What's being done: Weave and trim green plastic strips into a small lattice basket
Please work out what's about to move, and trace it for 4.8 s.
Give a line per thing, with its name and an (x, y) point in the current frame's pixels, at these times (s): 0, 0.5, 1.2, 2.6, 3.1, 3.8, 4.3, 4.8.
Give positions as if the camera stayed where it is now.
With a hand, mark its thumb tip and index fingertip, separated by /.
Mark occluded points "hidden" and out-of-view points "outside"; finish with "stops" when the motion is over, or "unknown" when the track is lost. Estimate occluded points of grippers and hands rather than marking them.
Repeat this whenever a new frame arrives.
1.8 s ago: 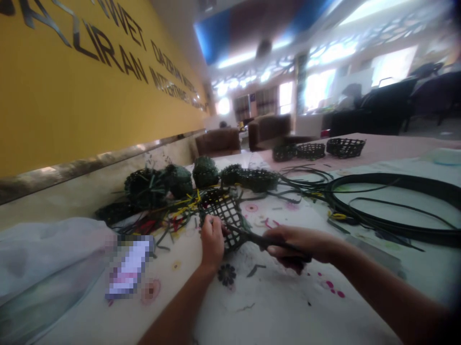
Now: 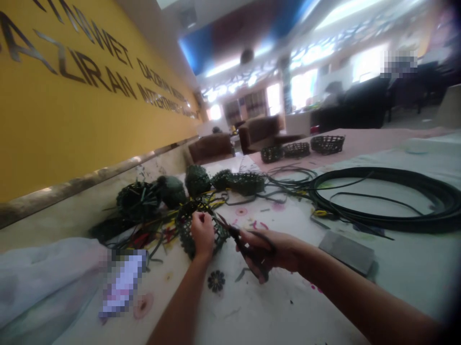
green woven lattice basket: (205, 230) (202, 226) hidden (217, 226) (222, 231) (225, 230) (224, 224) (224, 231)
black-handled scissors: (238, 237) (231, 235) (244, 216) (245, 216) (244, 221) (246, 222) (258, 197) (264, 199)
left hand: (207, 215)/(207, 217) (213, 222)/(214, 225) unknown
right hand: (239, 230)/(238, 249) (236, 230)/(234, 247) (240, 225)/(251, 232) (253, 230)/(248, 210) (252, 232)/(246, 214) (253, 229)/(249, 219) (256, 213)/(258, 201) (260, 212)/(265, 205)

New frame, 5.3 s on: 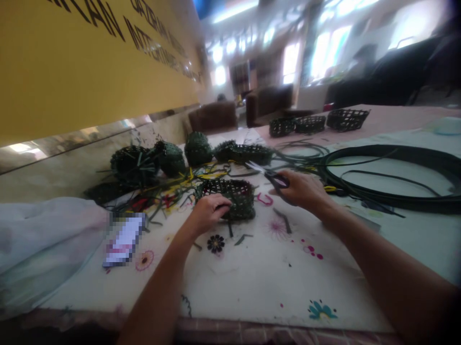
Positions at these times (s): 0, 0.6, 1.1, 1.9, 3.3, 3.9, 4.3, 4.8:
green woven lattice basket: (229, 199) (228, 196) (222, 198) (228, 211) (223, 217) (221, 216) (220, 214) (222, 212)
black-handled scissors: (269, 174) (273, 183) (266, 187) (261, 203) (259, 212) (258, 212) (256, 210) (261, 208)
left hand: (229, 208)/(234, 208) (221, 195)/(226, 197) (202, 188)/(208, 191) (205, 189)/(207, 191) (203, 189)/(202, 185) (200, 187)/(198, 185) stops
right hand: (271, 189)/(275, 178) (272, 192)/(271, 182) (268, 197)/(268, 186) (273, 227)/(255, 203) (266, 240)/(246, 211) (261, 234)/(243, 213) (260, 230)/(243, 214) (281, 221)/(262, 222)

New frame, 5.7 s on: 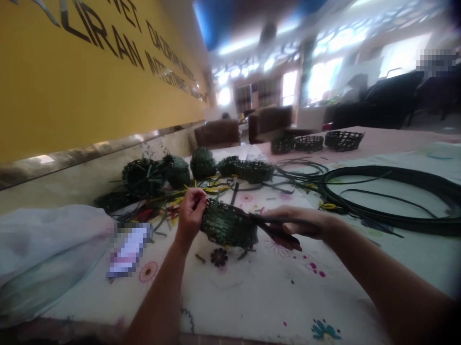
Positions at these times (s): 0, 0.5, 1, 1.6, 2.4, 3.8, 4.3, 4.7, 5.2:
green woven lattice basket: (229, 224) (228, 225) (225, 219) (218, 212) (224, 214) (216, 210) (216, 208) (223, 198) (241, 212)
black-handled scissors: (265, 222) (265, 224) (265, 219) (268, 211) (267, 214) (278, 215) (283, 205) (295, 210) (295, 210)
left hand: (207, 198)/(205, 198) (206, 198)/(205, 197) (204, 198)/(205, 196) (201, 196)/(203, 195) (219, 209)/(222, 206) (226, 223)/(228, 223) (227, 221)/(228, 221) (214, 207)/(214, 207) (232, 217)/(235, 212)
right hand: (286, 232)/(277, 241) (289, 234)/(274, 243) (280, 231)/(274, 236) (270, 225)/(260, 218) (266, 232)/(260, 217) (286, 230)/(273, 216) (292, 215)/(286, 203) (253, 214)/(254, 181) (245, 211)/(252, 183)

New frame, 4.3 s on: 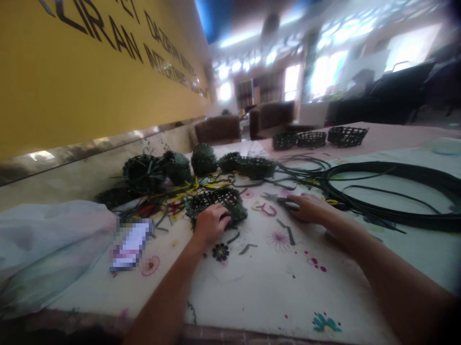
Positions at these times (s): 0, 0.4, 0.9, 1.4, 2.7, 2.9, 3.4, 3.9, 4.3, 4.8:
green woven lattice basket: (217, 204) (224, 194) (243, 207) (238, 214) (239, 217) (239, 218) (240, 216) stops
black-handled scissors: (285, 201) (296, 205) stops
left hand: (228, 216)/(229, 217) (216, 203)/(216, 203) (233, 212)/(237, 207) (232, 211)/(240, 205) (231, 221)/(233, 224) (231, 220)/(230, 224) (235, 218)/(232, 221) (237, 216)/(230, 221) (236, 217)/(221, 223) (241, 216)/(236, 205)
right hand: (293, 211)/(287, 199) (254, 210)/(256, 177) (247, 207)/(254, 178) (248, 210)/(251, 179) stops

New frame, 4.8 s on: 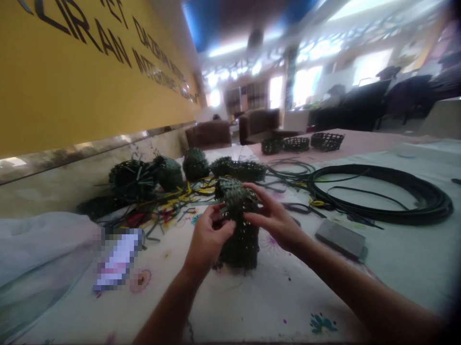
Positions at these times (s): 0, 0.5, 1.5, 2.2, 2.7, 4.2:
green woven lattice basket: (240, 223) (238, 219) (202, 227) (209, 229) (215, 229) (222, 231)
black-handled scissors: (292, 208) (292, 208) hidden (281, 209) (294, 197) (266, 199)
left hand: (237, 222)/(231, 210) (233, 220)/(233, 219) (192, 207)/(189, 204) (201, 208)/(201, 207) (210, 211)/(209, 211) (220, 214)/(220, 218)

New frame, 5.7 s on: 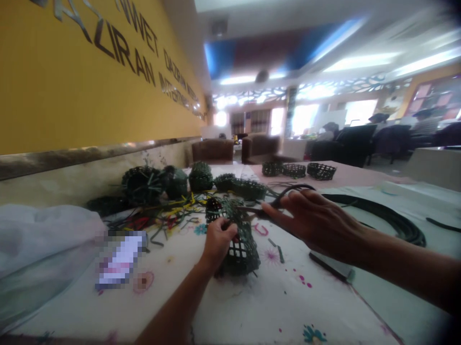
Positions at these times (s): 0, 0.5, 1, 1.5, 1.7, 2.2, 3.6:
black-handled scissors: (272, 211) (269, 217) (266, 222) (268, 225) (267, 228) (273, 227) (273, 229)
right hand: (290, 212)/(265, 206) (284, 224)/(268, 208) (282, 231)/(267, 212) (283, 236)/(272, 215) (282, 240)/(274, 218) (281, 232)/(276, 219) (278, 239)/(275, 223)

